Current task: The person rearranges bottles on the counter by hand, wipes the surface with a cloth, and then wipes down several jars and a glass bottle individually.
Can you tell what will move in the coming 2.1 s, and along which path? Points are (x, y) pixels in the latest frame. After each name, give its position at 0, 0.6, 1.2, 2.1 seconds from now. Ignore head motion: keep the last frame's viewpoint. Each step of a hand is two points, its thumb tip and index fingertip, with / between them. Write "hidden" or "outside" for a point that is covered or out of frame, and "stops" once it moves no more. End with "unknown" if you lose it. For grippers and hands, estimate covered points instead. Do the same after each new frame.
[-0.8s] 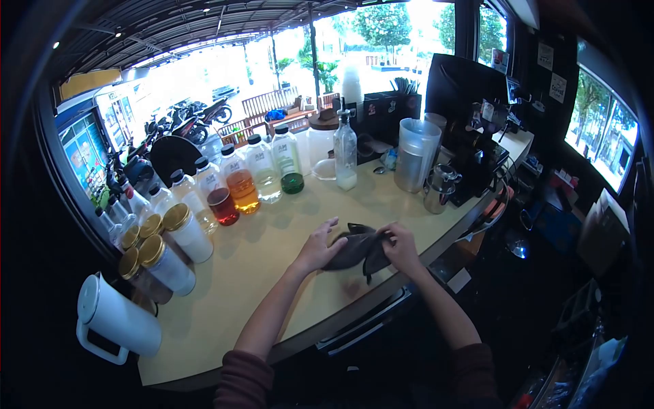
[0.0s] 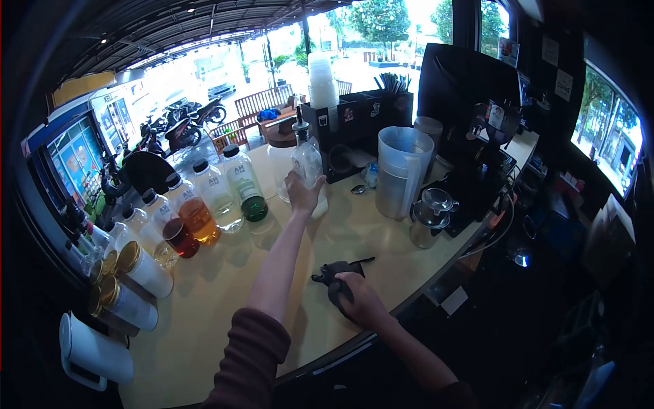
dark gray cloth: (341, 281) (319, 305) (176, 331) (192, 295)
clear glass bottle with pour spout: (309, 172) (157, 293) (94, 363) (102, 303)
left hand: (325, 174)/(293, 166) (195, 299)/(165, 269) (124, 366)/(103, 351) (133, 310)/(114, 292)
right hand: (340, 292)/(339, 274) (321, 291)/(315, 284) (175, 346)/(168, 323) (181, 299)/(178, 282)

